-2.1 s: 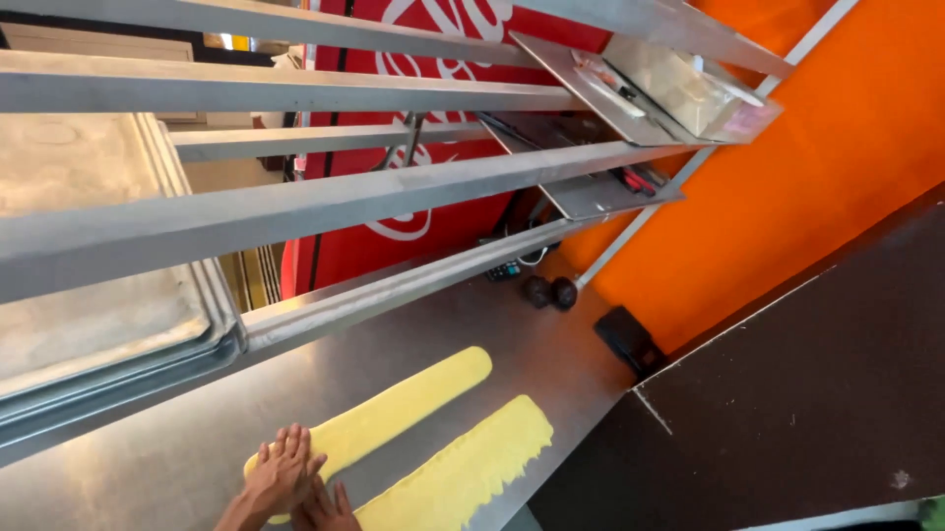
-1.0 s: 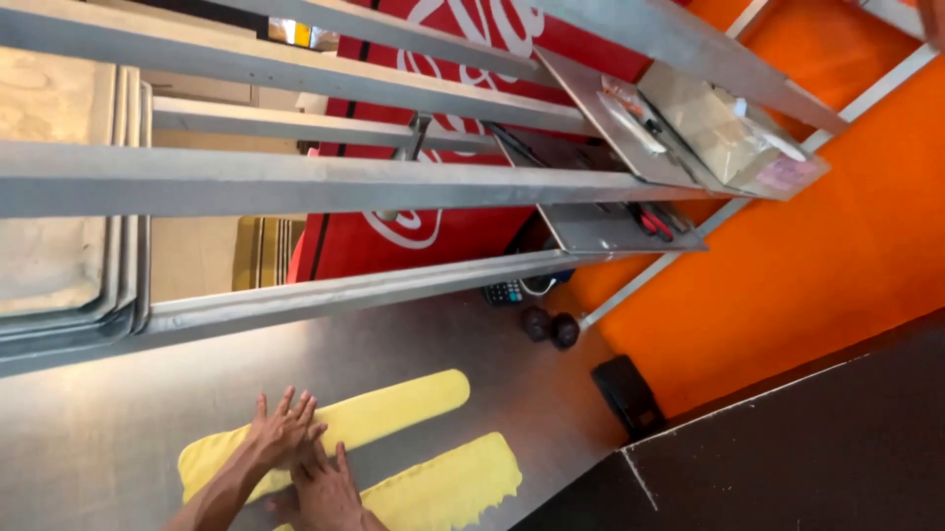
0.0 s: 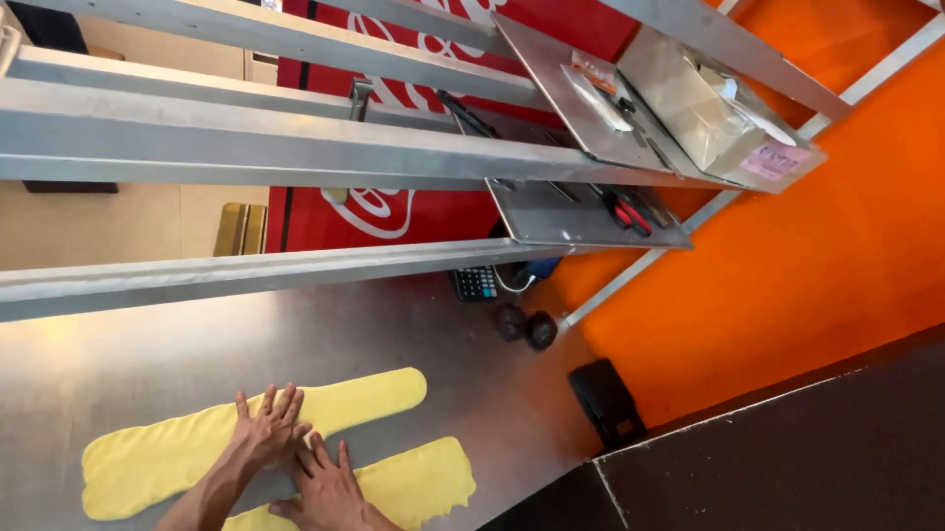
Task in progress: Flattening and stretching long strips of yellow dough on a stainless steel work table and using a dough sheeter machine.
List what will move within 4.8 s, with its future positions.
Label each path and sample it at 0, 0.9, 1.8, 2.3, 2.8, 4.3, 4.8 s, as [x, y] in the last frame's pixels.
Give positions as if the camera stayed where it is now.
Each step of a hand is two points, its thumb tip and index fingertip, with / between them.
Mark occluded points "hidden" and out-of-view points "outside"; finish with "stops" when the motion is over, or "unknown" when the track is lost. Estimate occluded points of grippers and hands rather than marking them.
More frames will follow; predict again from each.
long yellow dough strip: [263, 428] [271, 428] [307, 415] [316, 411] [317, 423] [282, 435] [266, 428]
left hand: [310, 425]/[301, 389] [371, 397]/[356, 369] [427, 385]/[414, 361] [439, 380]/[427, 361] [429, 344]/[410, 327] [456, 423]/[435, 401] [451, 427]/[433, 402]
right hand: [269, 509]/[283, 447] [360, 449]/[362, 408] [424, 437]/[419, 396] [446, 437]/[434, 398] [452, 416]/[438, 388] [423, 394]/[417, 368] [396, 393]/[392, 362]

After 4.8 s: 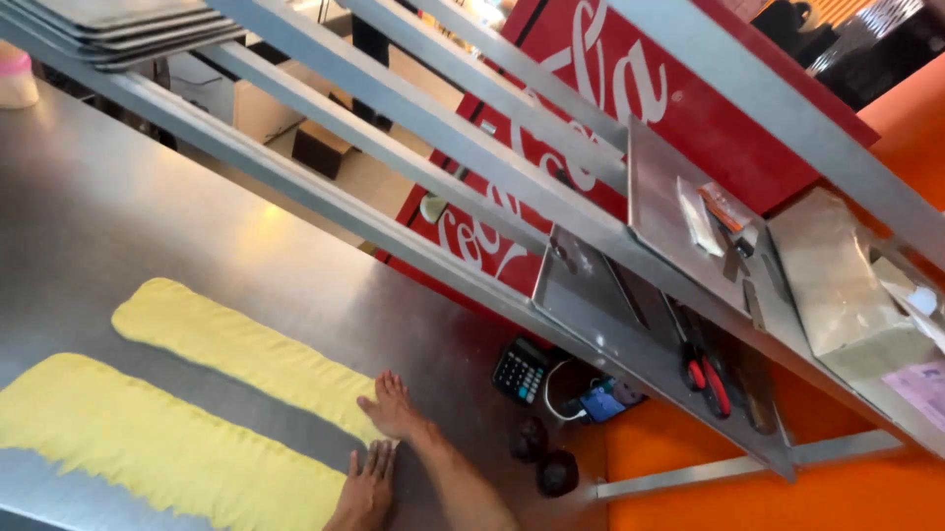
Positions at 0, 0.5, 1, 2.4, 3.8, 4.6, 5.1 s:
left hand: [395, 494]/[396, 453] [364, 473]/[369, 437] [343, 467]/[352, 432] [243, 422]/[260, 384] [148, 389]/[175, 352] [128, 381]/[147, 351] [151, 340]/[175, 307]
right hand: [360, 404]/[382, 381] [329, 394]/[353, 371] [302, 374]/[332, 351] [208, 319]/[253, 305] [112, 275]/[177, 268] [124, 370]/[145, 340] [111, 339]/[154, 319]

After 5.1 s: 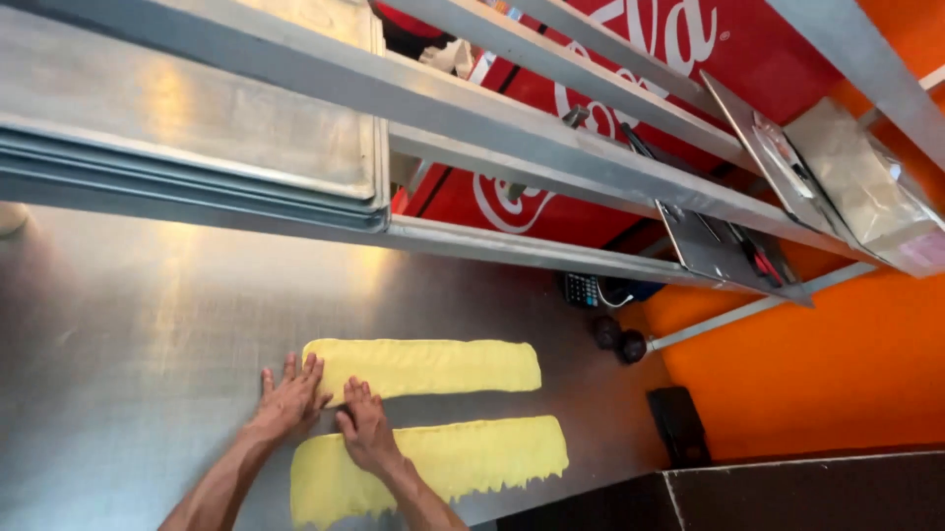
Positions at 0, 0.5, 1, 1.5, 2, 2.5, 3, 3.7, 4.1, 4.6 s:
left hand: [327, 402]/[321, 365] [313, 447]/[317, 400] [349, 446]/[355, 405] [380, 430]/[383, 395] [398, 432]/[397, 396] [421, 423]/[420, 385] [429, 422]/[426, 386] [468, 428]/[475, 391] [471, 412]/[473, 379] [486, 412]/[476, 378]
right hand: [339, 422]/[347, 388] [311, 445]/[325, 405] [351, 436]/[354, 400] [383, 426]/[382, 394] [401, 427]/[400, 397] [430, 418]/[426, 387] [446, 421]/[443, 388] [470, 422]/[466, 390] [496, 406]/[485, 381] [506, 404]/[493, 380]

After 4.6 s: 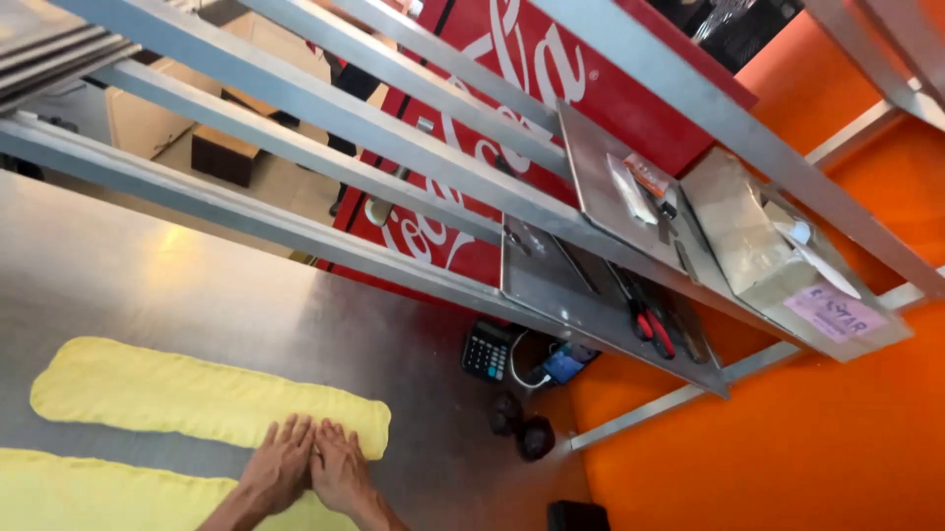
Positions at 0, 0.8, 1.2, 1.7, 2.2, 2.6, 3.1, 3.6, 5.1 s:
left hand: [308, 473]/[313, 428] [350, 494]/[354, 450] [360, 489]/[358, 452] [312, 475]/[329, 441] [255, 475]/[280, 431] [262, 481]/[283, 438] [311, 483]/[321, 453] [311, 479]/[316, 475] [230, 476]/[252, 442]
right hand: [311, 459]/[314, 429] [344, 483]/[355, 448] [362, 483]/[363, 458] [341, 479]/[344, 454] [259, 468]/[282, 434] [264, 469]/[282, 438] [322, 473]/[323, 455] [332, 474]/[335, 470] [251, 464]/[251, 440]

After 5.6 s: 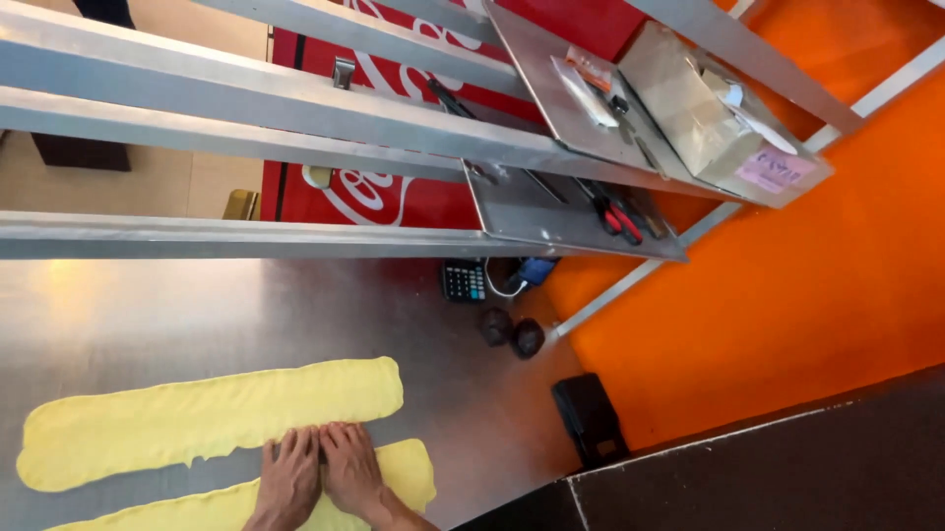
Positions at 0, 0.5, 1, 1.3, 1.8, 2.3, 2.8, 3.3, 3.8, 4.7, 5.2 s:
long yellow dough strip: [219, 414] [221, 417] [228, 417] [225, 410] [222, 416] [225, 404] [198, 417] [214, 402] [249, 399] [219, 412] [232, 399]
left hand: [316, 462]/[318, 427] [358, 450]/[362, 427] [330, 445]/[341, 435] [166, 481]/[182, 449] [207, 479]/[218, 449] [153, 494]/[135, 454] [44, 517]/[26, 467] [58, 471]/[58, 418] [140, 424]/[128, 383] [214, 386]/[225, 355] [277, 376]/[271, 352]
right hand: [326, 448]/[320, 433] [381, 432]/[368, 421] [383, 429]/[374, 413] [215, 471]/[199, 455] [223, 461]/[217, 446] [164, 479]/[156, 454] [43, 513]/[77, 470] [46, 502]/[56, 463] [87, 413]/[108, 383] [175, 364]/[200, 353] [268, 367]/[266, 352]

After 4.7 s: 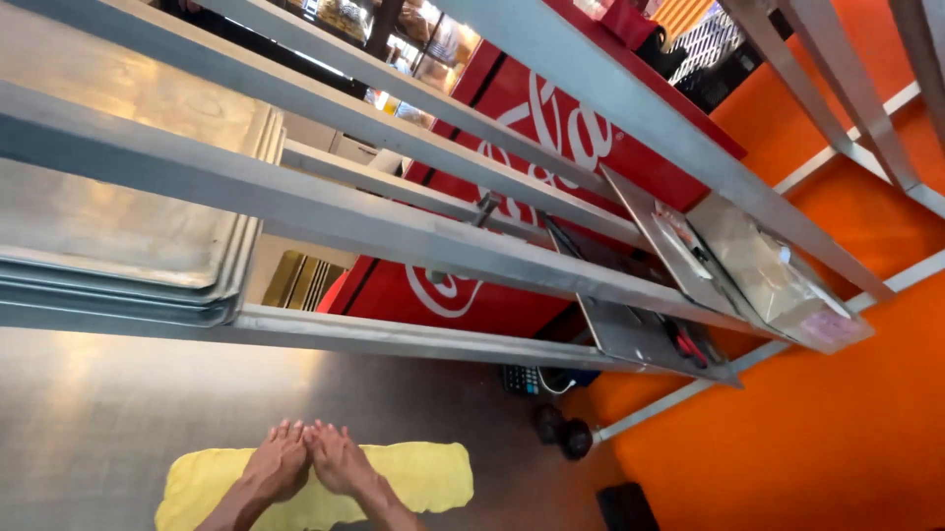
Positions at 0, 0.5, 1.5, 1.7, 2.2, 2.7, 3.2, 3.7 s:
long yellow dough strip: [317, 484] [322, 471] [314, 469] [324, 491] [320, 471] [325, 485] [323, 474] [326, 465]
left hand: [306, 455]/[315, 425] [357, 451]/[350, 425] [423, 441]/[416, 423] [421, 443]/[417, 417] [435, 498]/[425, 469] [350, 471]/[337, 445] [218, 500]/[211, 466] [298, 448]/[294, 419]
right hand: [307, 435]/[313, 423] [367, 443]/[358, 427] [429, 432]/[423, 429] [445, 417]/[433, 410] [462, 448]/[460, 418] [418, 460]/[422, 430] [370, 447]/[389, 423] [289, 436]/[301, 416]

